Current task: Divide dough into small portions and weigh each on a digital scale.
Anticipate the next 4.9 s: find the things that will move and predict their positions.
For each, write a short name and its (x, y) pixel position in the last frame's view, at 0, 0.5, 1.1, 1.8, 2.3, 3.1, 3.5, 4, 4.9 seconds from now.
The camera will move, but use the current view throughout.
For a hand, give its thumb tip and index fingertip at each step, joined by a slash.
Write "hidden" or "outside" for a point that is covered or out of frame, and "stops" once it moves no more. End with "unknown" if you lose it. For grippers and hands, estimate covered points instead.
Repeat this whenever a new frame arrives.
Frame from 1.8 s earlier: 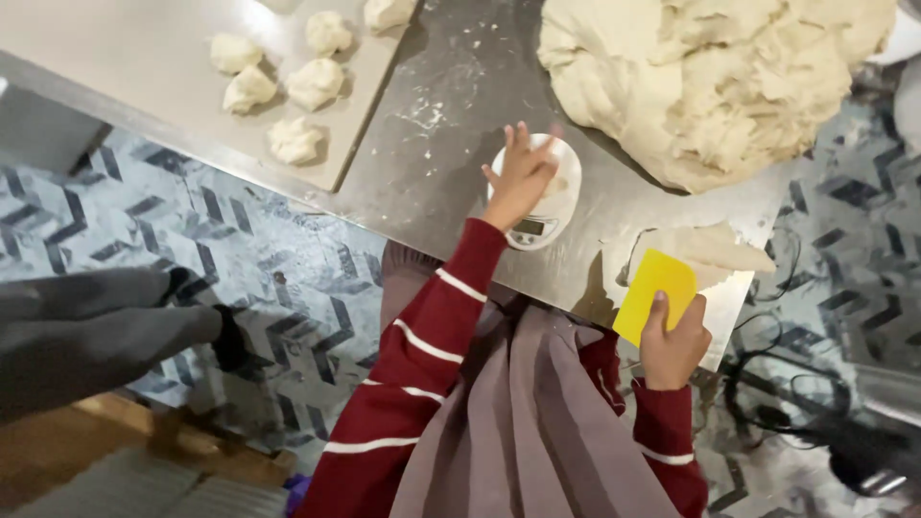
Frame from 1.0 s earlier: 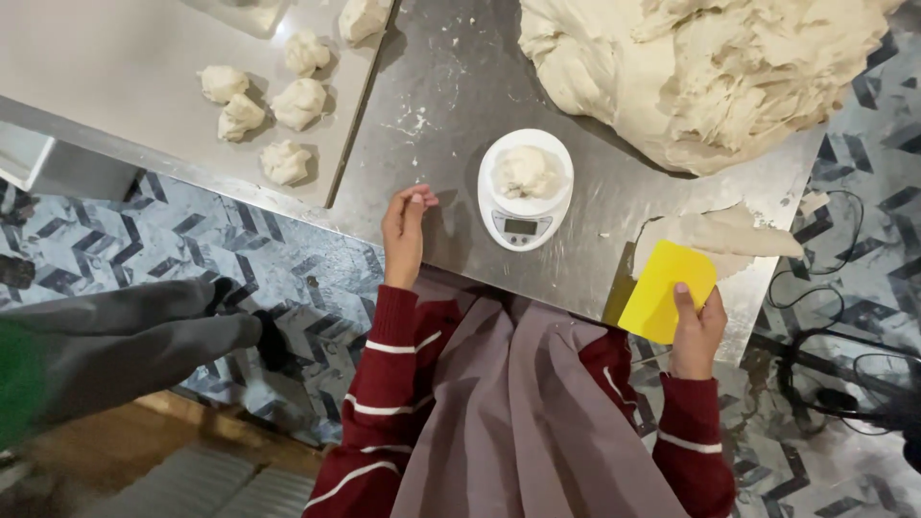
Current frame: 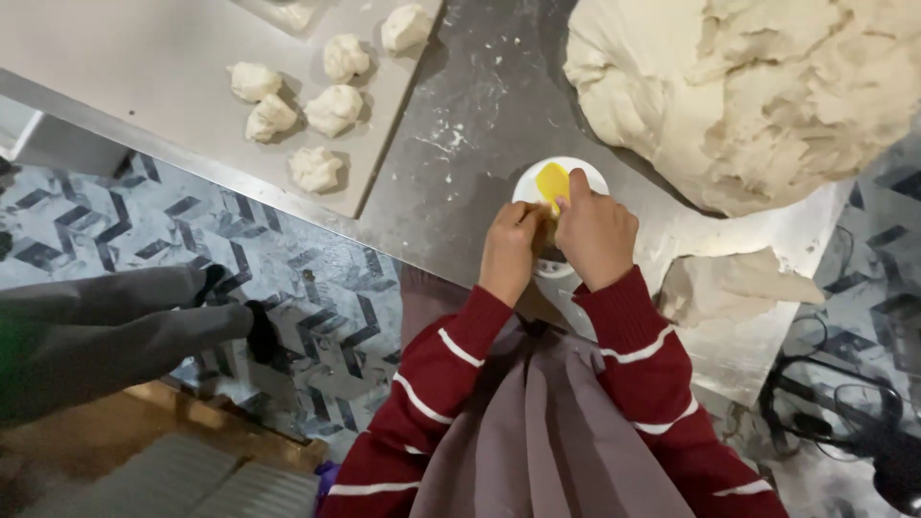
yellow plastic dough scraper: (553, 186) (602, 178) (763, 322) (738, 298) (733, 308) (686, 246) (678, 308) (678, 312) (687, 315)
flat strip of dough: (734, 283) (734, 283) (734, 283) (734, 283) (734, 283) (764, 277) (756, 277) stops
left hand: (537, 224)/(544, 205) (539, 246)/(534, 233) (656, 336)/(655, 307) (545, 192)/(528, 144) (568, 258)/(563, 242) (648, 288)/(656, 272) (574, 202)/(566, 188) (495, 229)/(473, 185) (520, 180)/(508, 143)
right hand: (559, 198)/(573, 185) (621, 170)/(628, 151) (786, 318)/(797, 295) (759, 291)/(759, 267) (762, 312)/(784, 292) (684, 254)/(709, 250) (680, 297)/(705, 301) (685, 298)/(699, 301) (701, 300)/(700, 284)

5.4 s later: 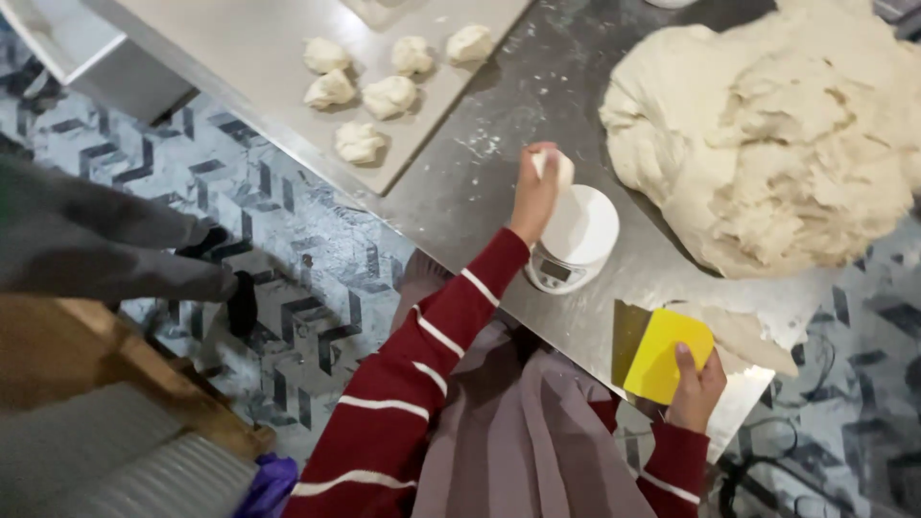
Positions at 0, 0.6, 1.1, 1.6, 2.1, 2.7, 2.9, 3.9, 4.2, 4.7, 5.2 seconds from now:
yellow plastic dough scraper: (668, 355) (680, 362) (715, 362) (679, 302) (678, 325) (624, 367) (660, 373) (709, 362) (686, 339) (691, 316) (671, 363)
small dough ball: (554, 168) (413, 151) stops
small dough ball: hidden hidden hidden hidden (637, 336) (615, 345) (600, 232) (596, 219) (596, 219) (596, 219) (585, 218)
flat strip of dough: (737, 337) (737, 337) (758, 343) (755, 338) (742, 341) (742, 341) (742, 341) (762, 347) (752, 344) (756, 342) (731, 338)
left hand: (555, 161)/(551, 148) (544, 223)/(534, 176) (655, 354)/(689, 332) (623, 346)/(645, 330) (603, 346)/(615, 337) (629, 346)/(635, 313) (622, 235)/(615, 225) (669, 342)/(690, 329) (651, 340)/(670, 325) (610, 348)/(615, 330) (619, 263)/(618, 220)
right hand: (683, 344)/(687, 331) (698, 352)/(693, 337) (721, 364)/(733, 373) (678, 311)/(695, 316) (682, 323)/(707, 321) (634, 355)/(633, 341) (678, 369)/(676, 359) (731, 353)/(742, 353) (689, 332)/(711, 340) (693, 306)/(717, 312) (676, 351)/(702, 360)

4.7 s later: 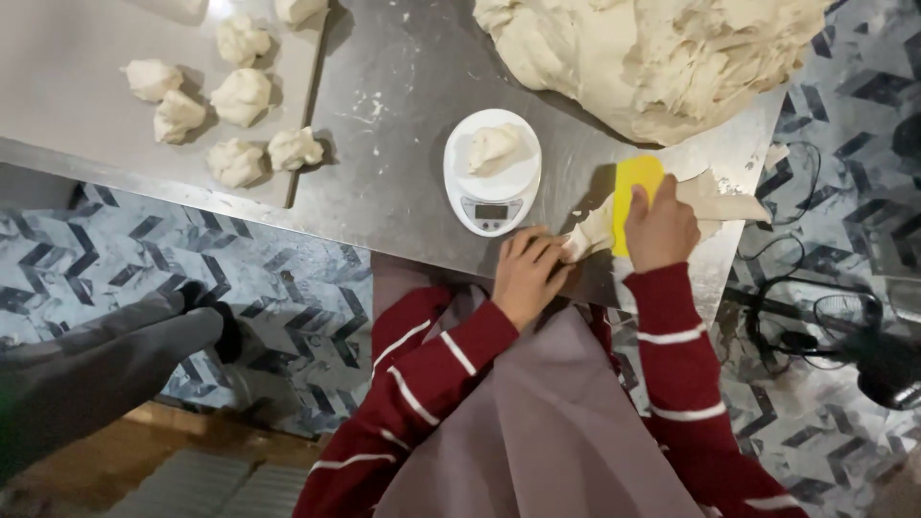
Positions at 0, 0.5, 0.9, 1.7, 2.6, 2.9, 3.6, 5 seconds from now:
yellow plastic dough scraper: (636, 203) (632, 256) (633, 256) (628, 235) (593, 272) (651, 274) (677, 221) (617, 234)
small dough ball: (494, 148) (485, 153) (408, 105) (364, 101) stops
small dough ball: hidden hidden hidden hidden (550, 195) (524, 179) (472, 147) (472, 147)
flat strip of dough: (704, 206) (682, 208) (682, 208) (690, 208) (678, 209) (678, 209) (713, 200) (692, 208)
left hand: (565, 270)/(561, 252) (536, 186)/(514, 144) (408, 107)/(398, 102) (591, 257)/(598, 215) (563, 207)/(553, 187) (508, 138)/(480, 85) (629, 246)/(653, 213) (580, 261)/(581, 229)
right hand: (634, 192)/(660, 188) (633, 243)/(662, 240) (635, 241)/(663, 242) (631, 225)/(656, 224) (610, 260)/(604, 246) (667, 263)/(666, 249) (682, 227)/(691, 236) (623, 225)/(648, 212)

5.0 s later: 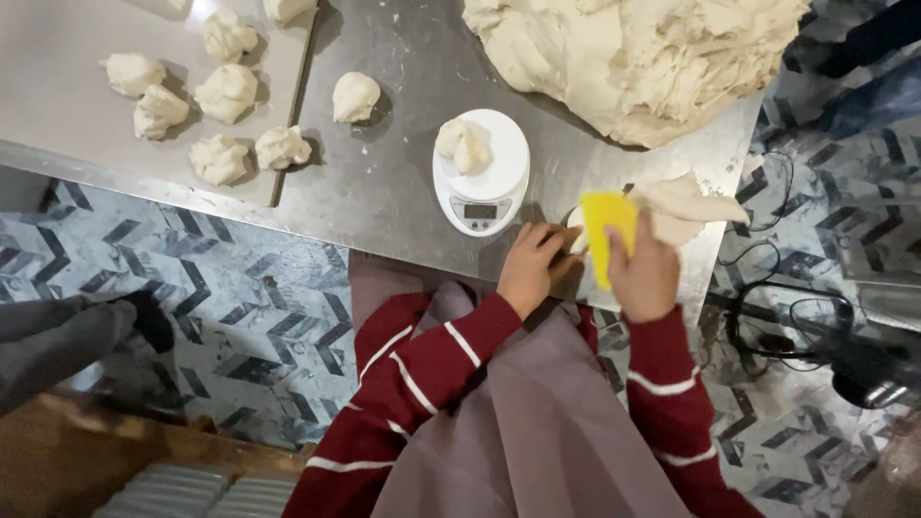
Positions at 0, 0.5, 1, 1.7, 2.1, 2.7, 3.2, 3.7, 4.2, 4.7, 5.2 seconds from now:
yellow plastic dough scraper: (609, 235) (559, 195) (593, 224) (641, 255) (643, 252) (643, 251) (710, 270) (702, 281) (707, 275) (683, 217) (669, 163)
small dough ball: (463, 147) (463, 147) (459, 149) (339, 174) stops
small dough ball: hidden hidden hidden (597, 229) (597, 229) (597, 229) (597, 229) (544, 193) (484, 167) (469, 169) (469, 169)
flat strip of dough: (684, 207) (684, 207) (684, 207) (684, 207) (684, 207) (684, 207) (684, 207) (684, 207) (684, 207) (724, 205) (719, 200)
left hand: (572, 262)/(573, 230) (545, 259)/(551, 233) (464, 174)/(459, 134) (386, 157)/(375, 130) (462, 115)/(434, 75) (343, 141)/(355, 130) (537, 230)/(526, 179) (536, 176)/(546, 162) (544, 176)/(541, 129) (646, 218)/(658, 205) (624, 235)/(632, 213)
right hand: (615, 226)/(639, 213) (569, 204)/(584, 201) (591, 213)/(614, 208) (661, 243)/(657, 229) (659, 242)/(657, 226) (659, 242)/(656, 225) (730, 265)/(743, 254) (719, 275)/(728, 268) (725, 270)/(735, 262) (685, 208)/(705, 207) (663, 182)/(683, 178)

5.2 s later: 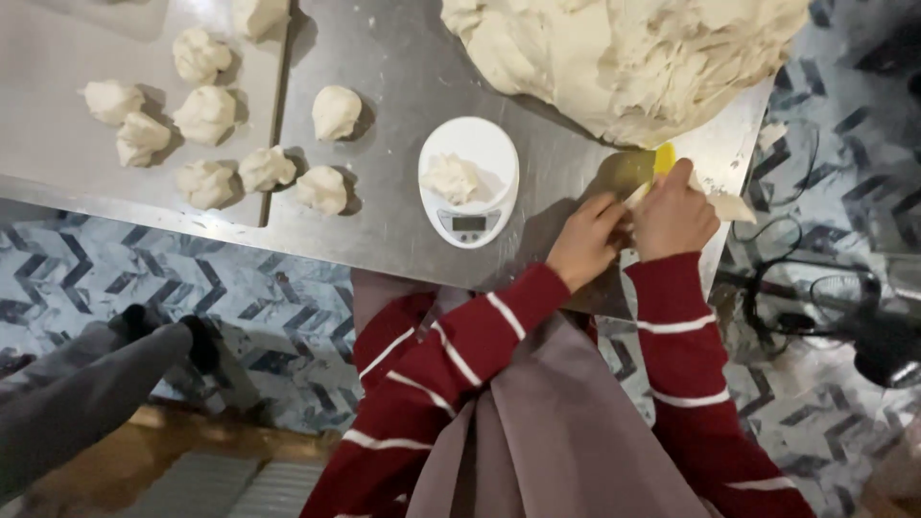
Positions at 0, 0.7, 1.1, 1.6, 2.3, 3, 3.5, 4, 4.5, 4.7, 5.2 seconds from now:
yellow plastic dough scraper: (663, 163) (607, 267) (576, 218) (580, 251) (635, 260) (640, 245) (471, 204) (449, 171) (454, 183) (437, 159) (592, 170)
small dough ball: (453, 177) (453, 177) (453, 177) (457, 185) (442, 197) (442, 197) (432, 191) hidden hidden hidden (458, 165)
flat strip of dough: (714, 204) (688, 212) stops
left hand: (615, 241)/(623, 219) (561, 282)/(558, 263) (543, 271)/(553, 247) (451, 203)/(448, 176) (362, 237)/(351, 212) (431, 181)/(409, 147) (429, 201)/(416, 174) (421, 189)/(418, 171) (421, 192)/(419, 173) (423, 193)/(418, 181) (501, 254)/(497, 223)
right hand: (657, 182)/(678, 178) (611, 258)/(635, 248) (574, 228)/(594, 217) (579, 240)/(605, 228) (644, 247)/(649, 230) (657, 235)/(658, 217) (473, 202)/(485, 184) (450, 170)/(471, 157) (451, 175)/(471, 158) (438, 171)/(460, 157) (608, 157)/(602, 135)

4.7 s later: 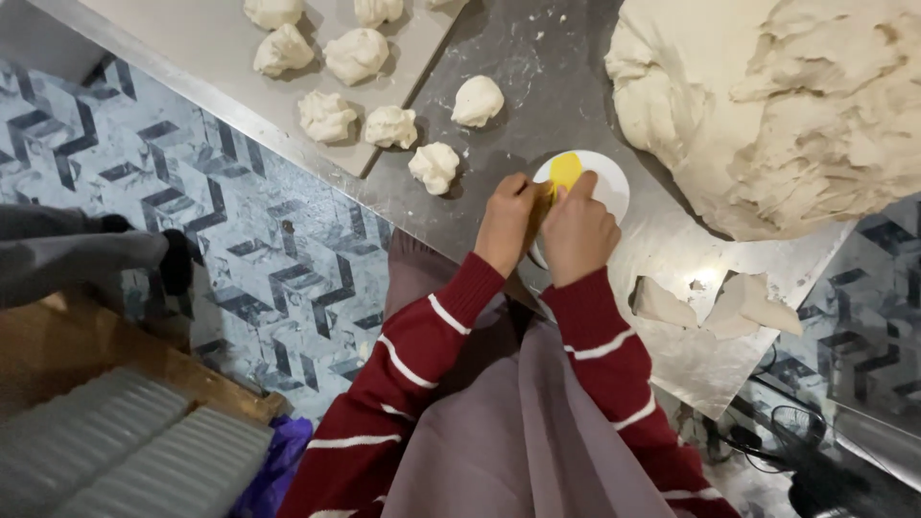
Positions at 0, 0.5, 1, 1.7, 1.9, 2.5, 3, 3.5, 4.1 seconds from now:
yellow plastic dough scraper: (564, 177) (708, 241) (724, 330) (724, 323) (724, 326) (720, 329) (775, 368) (746, 309) (742, 308)
small dough ball: hidden (577, 190) (577, 190) (577, 190) (591, 182) (528, 116) (473, 57) stops
small dough piece: (663, 302) (663, 302) (676, 306) (664, 298) (664, 298) (664, 298) (686, 309) (681, 308) (675, 307)
flat strip of dough: (748, 307) (748, 307) (748, 307) (748, 307) (748, 307) (748, 307) (748, 307) (789, 314) (844, 349)
left hand: (540, 203)/(541, 191) (608, 287)/(615, 257) (637, 338)/(669, 305) (585, 198)/(573, 144) (602, 186)/(604, 174) (501, 49)/(493, 27) (673, 348)/(707, 308) (684, 337)/(708, 305) (659, 328)/(673, 284)
right hand: (560, 188)/(586, 183) (733, 235)/(729, 213) (751, 332)/(753, 318) (745, 323)/(751, 313) (746, 324)/(754, 313) (742, 328)/(747, 320) (786, 361)/(805, 365) (760, 314)/(779, 304) (750, 294)/(770, 289)

